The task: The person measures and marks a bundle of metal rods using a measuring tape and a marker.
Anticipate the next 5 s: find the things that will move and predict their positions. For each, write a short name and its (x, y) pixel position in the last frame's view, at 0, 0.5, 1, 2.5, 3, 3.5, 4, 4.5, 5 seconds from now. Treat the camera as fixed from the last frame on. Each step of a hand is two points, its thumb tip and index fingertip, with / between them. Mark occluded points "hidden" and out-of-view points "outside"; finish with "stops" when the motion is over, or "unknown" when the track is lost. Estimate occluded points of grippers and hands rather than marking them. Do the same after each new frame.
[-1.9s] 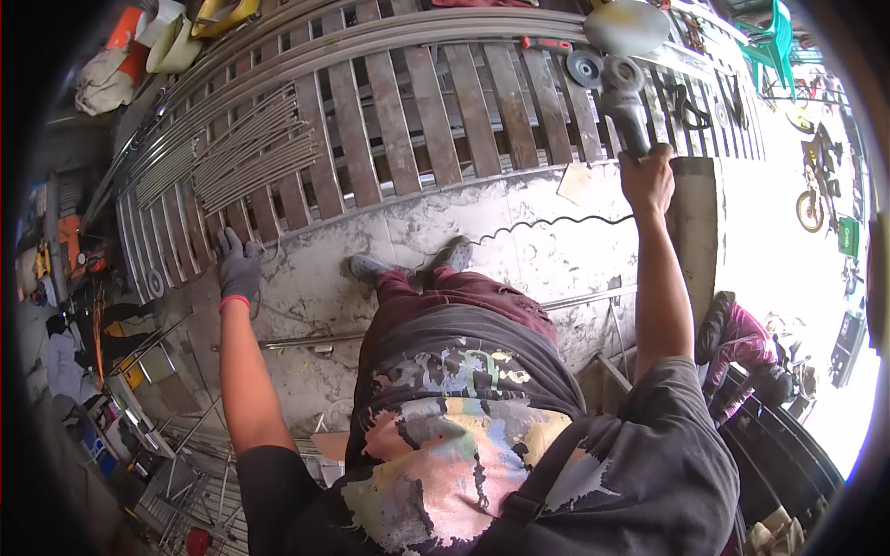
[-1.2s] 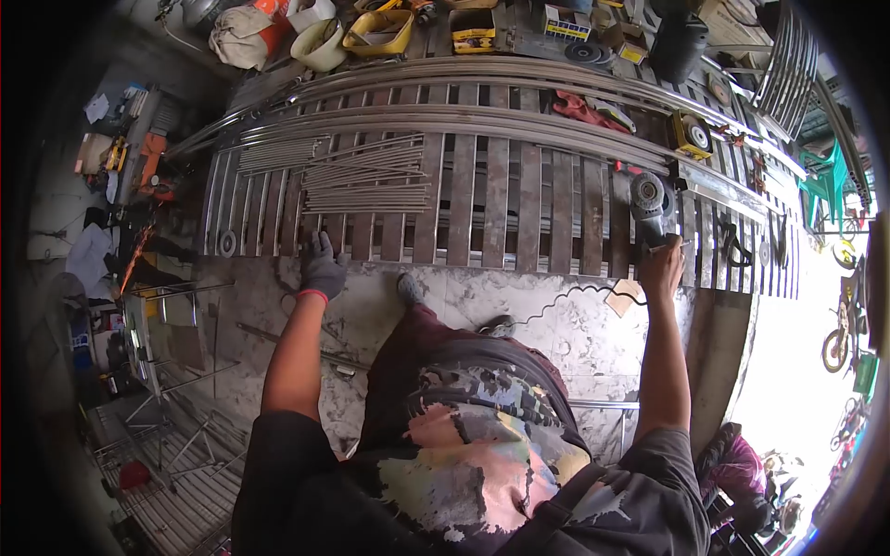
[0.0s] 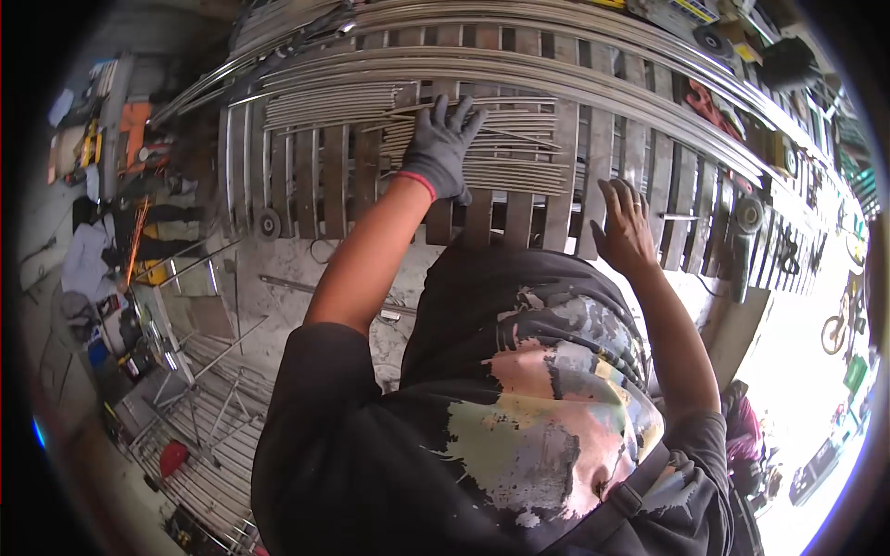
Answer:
bundle of short metal rods: (484, 143) (476, 146) (444, 158) (646, 65) hidden hidden hidden hidden hidden
left hand: (466, 195)/(479, 108) (460, 195)/(460, 104) (460, 166)/(458, 119) (330, 141)/(319, 92) (328, 135)/(315, 96) (332, 142)/(315, 99) (314, 123)/(320, 83) (323, 128)/(322, 87) (318, 134)/(319, 87)
right hand: (597, 222)/(604, 179) (523, 189)/(517, 142) (504, 197)/(473, 117) (692, 105)/(693, 87) unknown

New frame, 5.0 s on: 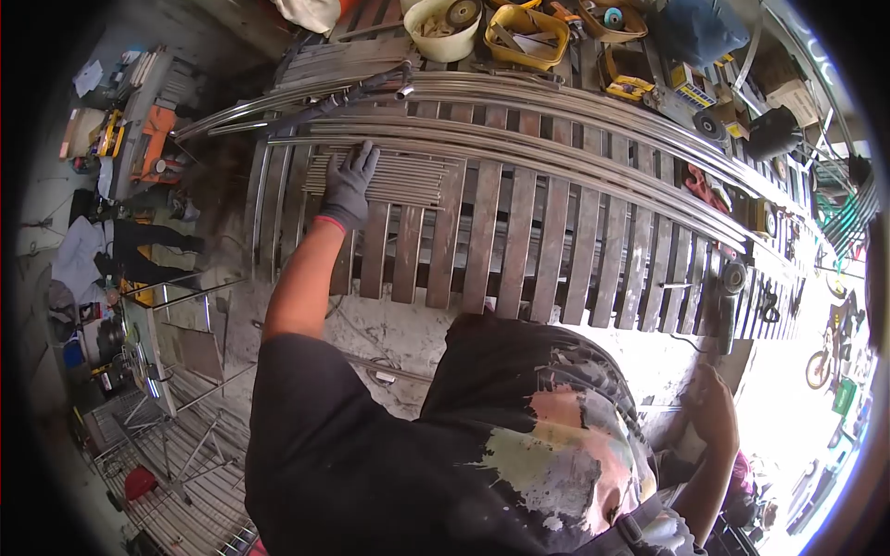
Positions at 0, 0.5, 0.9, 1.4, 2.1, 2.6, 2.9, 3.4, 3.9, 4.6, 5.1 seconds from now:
bundle of short metal rods: (378, 177) (379, 177) (379, 184) (429, 199) (730, 291) (679, 245) (736, 252) (699, 190) (766, 42) hidden hidden
left hand: (364, 192)/(373, 145) (364, 193)/(377, 145) (361, 188)/(375, 152) (410, 226)/(408, 216) (623, 259)/(642, 274) (608, 268)/(608, 248) (652, 314)/(656, 292) (672, 280)/(664, 277) (762, 46)/(762, 54) (716, 9)/(701, 12) (543, 285)/(537, 243)
right hand: (686, 402)/(703, 368) (676, 409)/(696, 376) (665, 414)/(686, 386) (653, 403)/(673, 371) (794, 320)/(775, 338) (748, 311)/(741, 312) (773, 295)/(759, 309) (723, 267)/(701, 268) (703, 290)/(703, 298) stops

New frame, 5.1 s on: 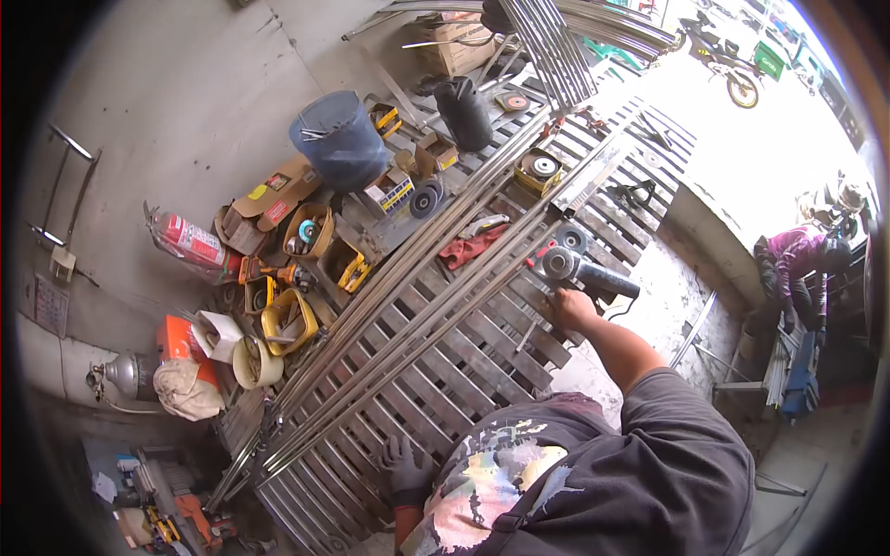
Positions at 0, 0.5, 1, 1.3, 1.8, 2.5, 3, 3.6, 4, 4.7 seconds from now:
angle grinder: (588, 274) (579, 268) (604, 240) (625, 213) (623, 211) (623, 211) (623, 211) hidden hidden hidden
white marker pen: (526, 338) (526, 338) (526, 338) (526, 338) (526, 338) (532, 338) (517, 296) (407, 252) (333, 261) (362, 278)
left hand: (428, 457)/(403, 438) (427, 464)/(398, 446) (479, 460)/(449, 455) (511, 472)/(481, 470) (557, 500)/(532, 501) (570, 500)/(544, 508) (429, 437)/(397, 445) (387, 389)/(362, 410) stops
right hand: (551, 302)/(561, 304) (586, 283)/(595, 274) (613, 253)/(619, 242) (628, 230)/(635, 217) (563, 279)/(562, 275) (534, 344)/(534, 339) (526, 299)/(516, 297) (424, 265)/(415, 262) (351, 274)/(344, 271) (377, 289)/(370, 285)

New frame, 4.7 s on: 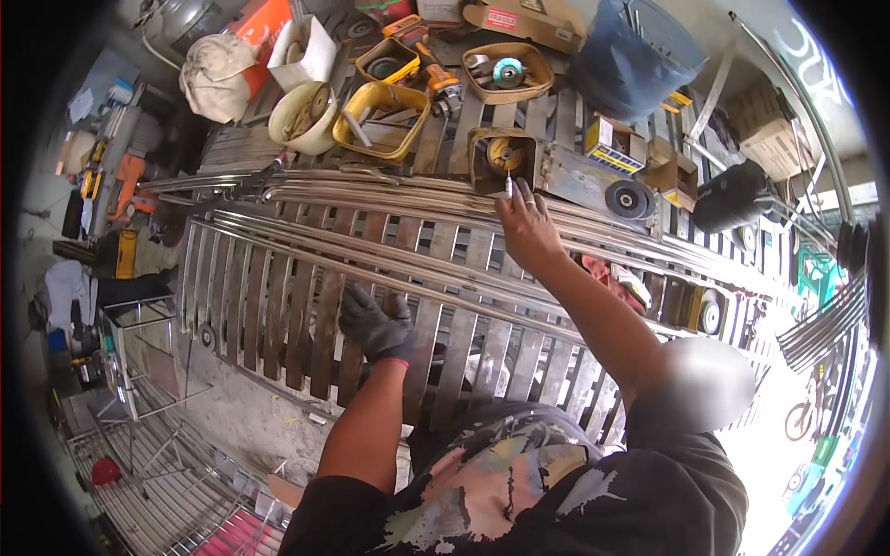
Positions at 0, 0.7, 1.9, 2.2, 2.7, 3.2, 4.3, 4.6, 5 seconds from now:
white marker pen: (509, 188) (501, 177) (584, 419) (601, 412) (603, 409) (605, 408) hidden hidden hidden
small square yellow container: (502, 160) (502, 160) (534, 389) (534, 389) (534, 389) (534, 389) (534, 389) (534, 389) (553, 376)
stack of sanding discs: (503, 156) (503, 156) (503, 156) (510, 249) (511, 350) (443, 363) (398, 416) (421, 410) (505, 391)
left hand: (400, 297)/(352, 284) (399, 296)/(353, 284) (520, 415)/(531, 403) (532, 389)/(529, 384) (553, 409)/(560, 389) (475, 423)/(497, 405) (393, 454)/(405, 431) (419, 449)/(426, 423) (507, 430)/(512, 413)
right hand: (507, 215)/(505, 202) (503, 205)/(502, 194) (565, 429)/(571, 423) (586, 414)/(594, 409) (590, 410)/(597, 404) (590, 410)/(597, 404) (526, 385)/(528, 378) (529, 399)/(531, 390) (574, 399)/(580, 397)

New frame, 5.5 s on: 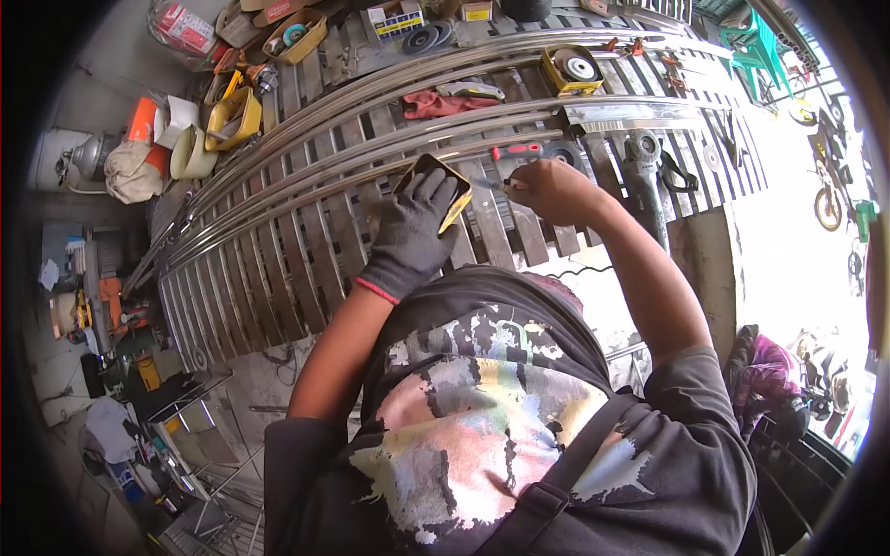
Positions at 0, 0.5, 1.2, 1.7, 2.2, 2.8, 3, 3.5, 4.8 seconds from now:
white marker pen: (515, 183) hidden hidden hidden hidden (548, 161) (519, 168) (544, 101) (486, 115)
red-labelled marker pen: hidden hidden hidden (597, 114) (586, 130) (562, 162) (533, 175) (565, 87) (514, 101)
left hand: (448, 221)/(449, 183) (437, 194)/(439, 202) (388, 210)/(396, 227) (397, 216)/(402, 234) (401, 216)/(407, 231) (434, 190)/(434, 182) (442, 190)/(445, 180) (447, 183)/(454, 185) (485, 159)/(490, 152)
right hand: (512, 193)/(524, 194) (532, 154)/(523, 146) (611, 119)/(609, 115) (610, 114)/(607, 114) (620, 117)/(616, 118) (559, 160)/(546, 147) (540, 177)/(519, 159) (546, 95)/(533, 105) (502, 94)/(471, 100)

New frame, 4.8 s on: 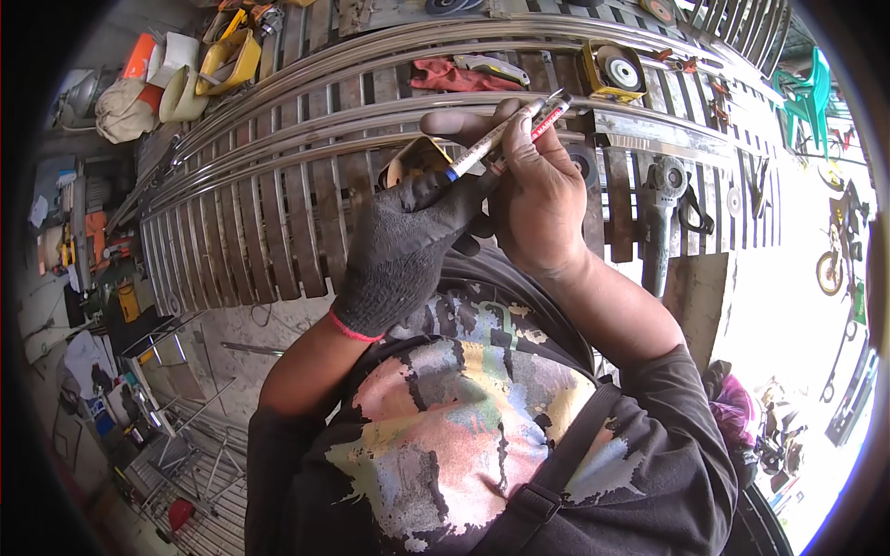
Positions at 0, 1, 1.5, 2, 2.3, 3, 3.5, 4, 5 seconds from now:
white marker pen: (496, 136) (512, 113) (534, 147) (513, 186) (523, 193) (532, 184) (509, 159) (480, 161) (491, 194)
small square yellow container: (417, 167) (417, 167) (417, 167) (417, 167) (417, 167) (417, 167) (417, 167) (421, 179) (293, 23)
red-labelled marker pen: (537, 126) (517, 136) (499, 176) (489, 212) (487, 231) (471, 208) (451, 189) (448, 177) hidden
blue marker cap: hidden hidden hidden (446, 214) (450, 230) (424, 205) (404, 193) (417, 177) hidden
left hand: (482, 196)/(491, 179) (463, 206)/(478, 173) (451, 208)/(451, 187) (434, 228)/(437, 204) (435, 242)/(443, 212) (404, 216)/(411, 186) (394, 201)/(398, 185) (395, 189)/(385, 183) (270, 41)/(280, 47)
right hand: (523, 112)/(481, 112) (541, 86)/(488, 73) (535, 122)/(509, 127) (488, 225)/(490, 214) (484, 242)/(477, 236) (485, 214)/(487, 217) (491, 184)/(508, 190) (471, 180)/(487, 176) (489, 204)/(497, 190)

